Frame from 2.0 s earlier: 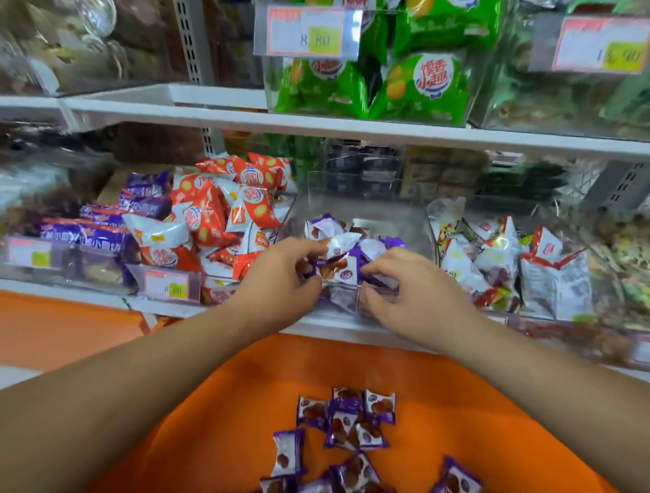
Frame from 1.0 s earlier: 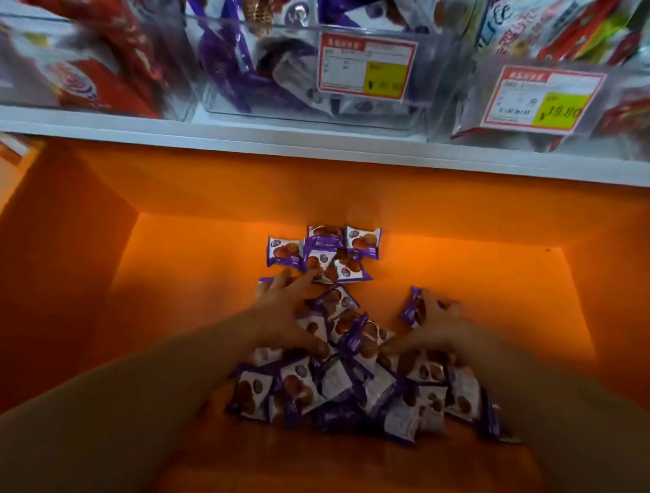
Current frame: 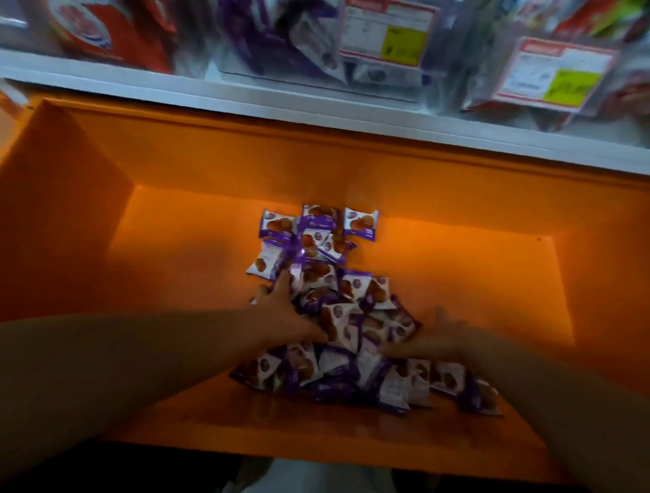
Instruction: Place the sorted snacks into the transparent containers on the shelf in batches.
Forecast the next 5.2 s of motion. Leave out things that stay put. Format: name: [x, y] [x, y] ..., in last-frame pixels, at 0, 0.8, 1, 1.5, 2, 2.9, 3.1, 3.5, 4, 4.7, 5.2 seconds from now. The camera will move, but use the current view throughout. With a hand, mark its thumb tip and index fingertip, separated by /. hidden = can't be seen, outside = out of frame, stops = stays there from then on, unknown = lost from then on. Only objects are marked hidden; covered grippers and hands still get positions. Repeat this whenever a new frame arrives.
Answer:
bunch of purple and white snack packets: [340, 310] [329, 286] [326, 270] [337, 263] [321, 263] [317, 254] [311, 242] [316, 137] outside outside outside
left hand: [333, 339]/[287, 267] [322, 326]/[274, 256] [306, 280]/[266, 234] [313, 307]/[276, 227] [313, 307]/[303, 234] [319, 244]/[315, 209] [312, 236]/[315, 208] [331, 94]/outside outside outside [283, 220]/[287, 192]
right hand: [378, 348]/[426, 312] [341, 309]/[353, 310] [345, 290]/[358, 296] [375, 250]/[424, 230] [319, 267]/[334, 232] [308, 231]/[310, 219] [306, 215]/[302, 217] outside/[283, 8] outside outside [308, 230]/[322, 239]

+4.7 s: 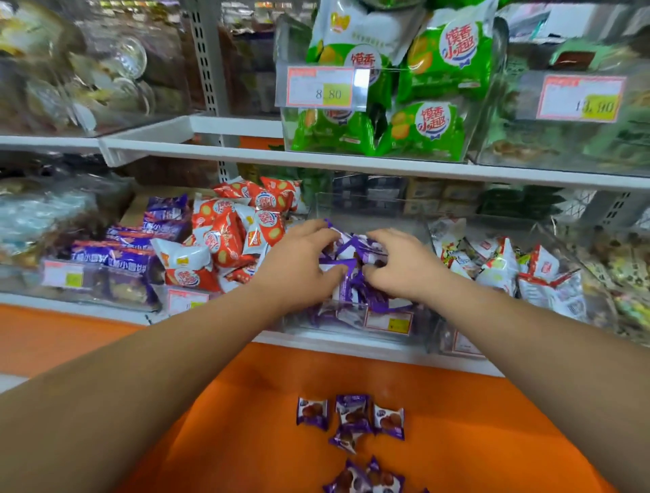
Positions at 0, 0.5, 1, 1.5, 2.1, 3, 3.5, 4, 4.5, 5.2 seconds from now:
bunch of purple and white snack packets: [364, 480] [364, 480] outside [364, 487] [360, 470] [362, 466] [356, 466] [357, 473] [359, 460] [378, 415]
left hand: [346, 268]/[338, 235] [332, 427]/[334, 404] outside outside outside/[289, 428] outside/[352, 433] outside/[345, 415] outside/[347, 428] [360, 481]/[352, 430] [383, 429]/[372, 384]
right hand: [362, 265]/[366, 233] [351, 437]/[361, 445] outside outside/[398, 469] outside/[436, 444] outside/[370, 444] outside/[350, 421] outside/[353, 433] outside/[366, 465] [399, 445]/[401, 423]

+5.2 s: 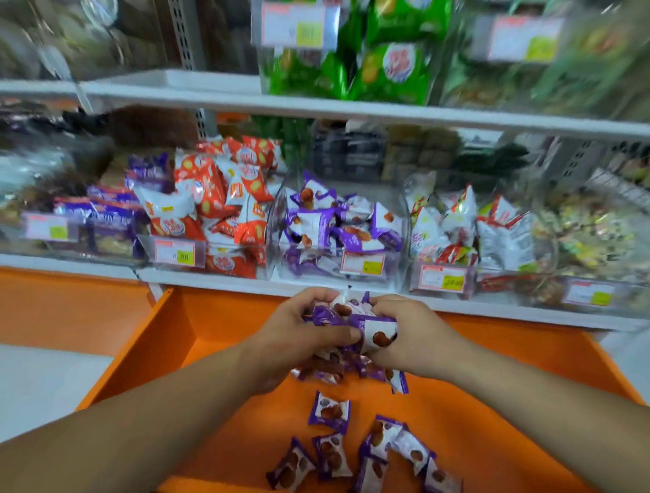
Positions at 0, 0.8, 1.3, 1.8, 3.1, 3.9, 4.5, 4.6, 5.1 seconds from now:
bunch of purple and white snack packets: [350, 327] [334, 194] [334, 206] [328, 215] hidden hidden hidden hidden hidden
bunch of purple and white snack packets: [361, 442] [361, 442] [361, 442] [361, 442] [339, 378] [339, 380] [348, 394] [350, 392] [344, 391]
left hand: [355, 339]/[346, 306] [336, 196]/[320, 166] [330, 232]/[310, 177] [304, 324]/[307, 300] [323, 396]/[314, 358] [319, 381]/[329, 334] [304, 460]/[331, 374] [309, 454]/[334, 370] [327, 428]/[337, 362]
right hand: [370, 356]/[372, 338] [346, 218]/[353, 204] [346, 224]/[352, 188] [325, 332]/[334, 329] [360, 386]/[370, 360] [343, 403]/[346, 365] [407, 455]/[367, 366] [407, 455]/[369, 365] [391, 441]/[350, 367]

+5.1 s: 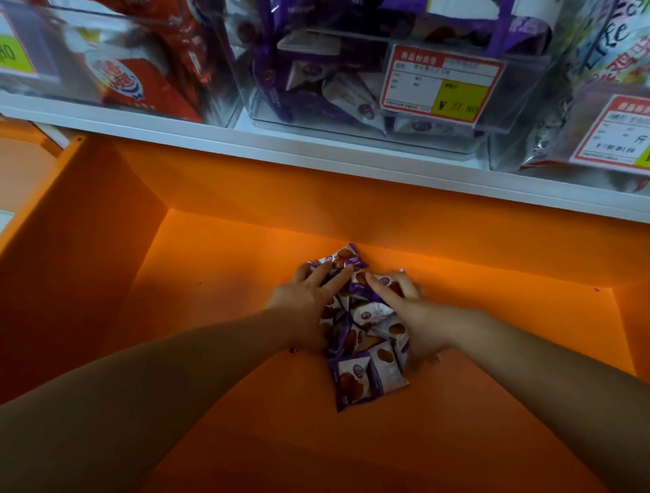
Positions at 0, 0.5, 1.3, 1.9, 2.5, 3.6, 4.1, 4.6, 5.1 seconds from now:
bunch of purple and white snack packets: [357, 310] [346, 313] [339, 312] [348, 312] [349, 301] hidden outside outside outside
left hand: [330, 338]/[351, 261] [323, 366]/[340, 266] [323, 377]/[321, 283] [342, 359]/[333, 275] [344, 333]/[341, 272] unknown
right hand: [413, 365]/[369, 271] [358, 366]/[362, 272] [339, 334]/[353, 266] [361, 336]/[354, 278] [358, 314]/[352, 276] unknown

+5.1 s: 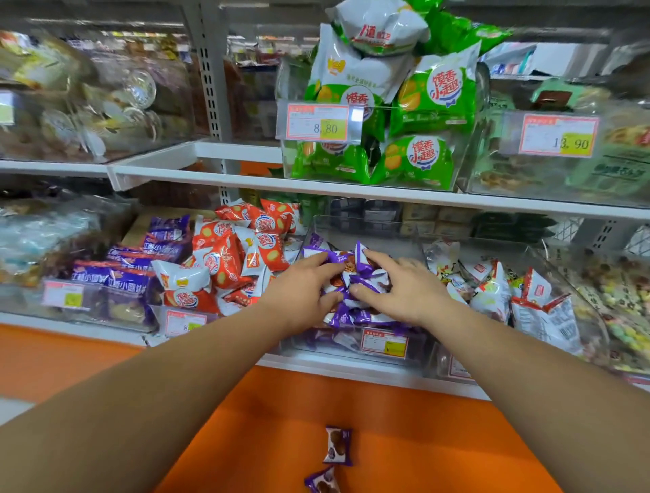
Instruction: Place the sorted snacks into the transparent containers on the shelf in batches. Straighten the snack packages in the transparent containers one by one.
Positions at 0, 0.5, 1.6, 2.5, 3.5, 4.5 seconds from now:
small handful of purple and white snack packets: hidden [318, 360] [300, 453] outside [335, 468] [336, 229]
small handful of purple and white snack packets: outside outside outside [390, 481] [386, 451] [374, 229]
left hand: [342, 289]/[343, 258] [340, 419]/[348, 392] [298, 460]/[300, 431] outside/[328, 488] [351, 490]/[344, 444] [352, 234]/[330, 203]
right hand: [353, 288]/[364, 251] [359, 466]/[366, 457] outside/[379, 491] outside/[384, 474] [376, 482]/[383, 460] [353, 251]/[378, 245]

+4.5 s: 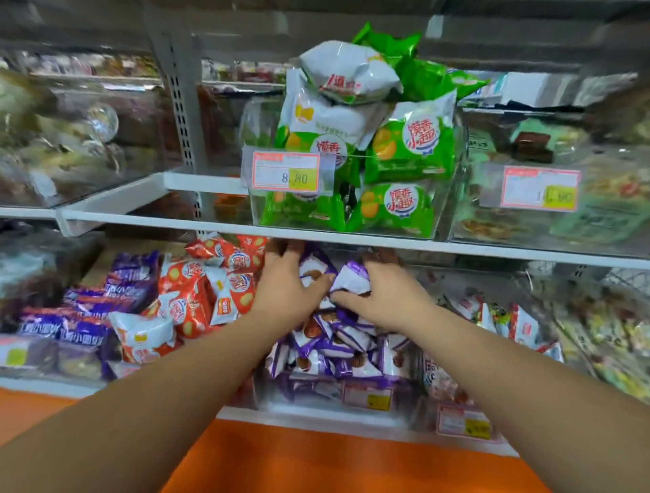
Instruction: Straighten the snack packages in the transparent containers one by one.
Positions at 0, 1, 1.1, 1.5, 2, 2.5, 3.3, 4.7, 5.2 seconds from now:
small handful of purple and white snack packets: [315, 269] [323, 289] [318, 287] hidden hidden hidden hidden hidden hidden
small handful of purple and white snack packets: [352, 280] [363, 293] [363, 296] hidden hidden hidden hidden hidden hidden
clear plastic snack bin: [343, 346] [343, 346] [343, 346] [343, 346] [346, 329] [345, 332] [343, 335] [342, 341] [342, 343]
left hand: [331, 277]/[308, 242] [327, 289]/[319, 265] [322, 278]/[311, 262] [311, 339]/[310, 301] [308, 397]/[310, 382] [313, 379]/[315, 378] [315, 377]/[317, 381] [320, 357]/[317, 353] [326, 342]/[314, 302]
right hand: [332, 297]/[359, 290] [352, 301]/[362, 271] [354, 302]/[365, 273] [360, 327]/[361, 308] [361, 412]/[373, 391] [361, 415]/[375, 388] [366, 408]/[375, 386] [353, 373]/[376, 375] [339, 312]/[339, 300]

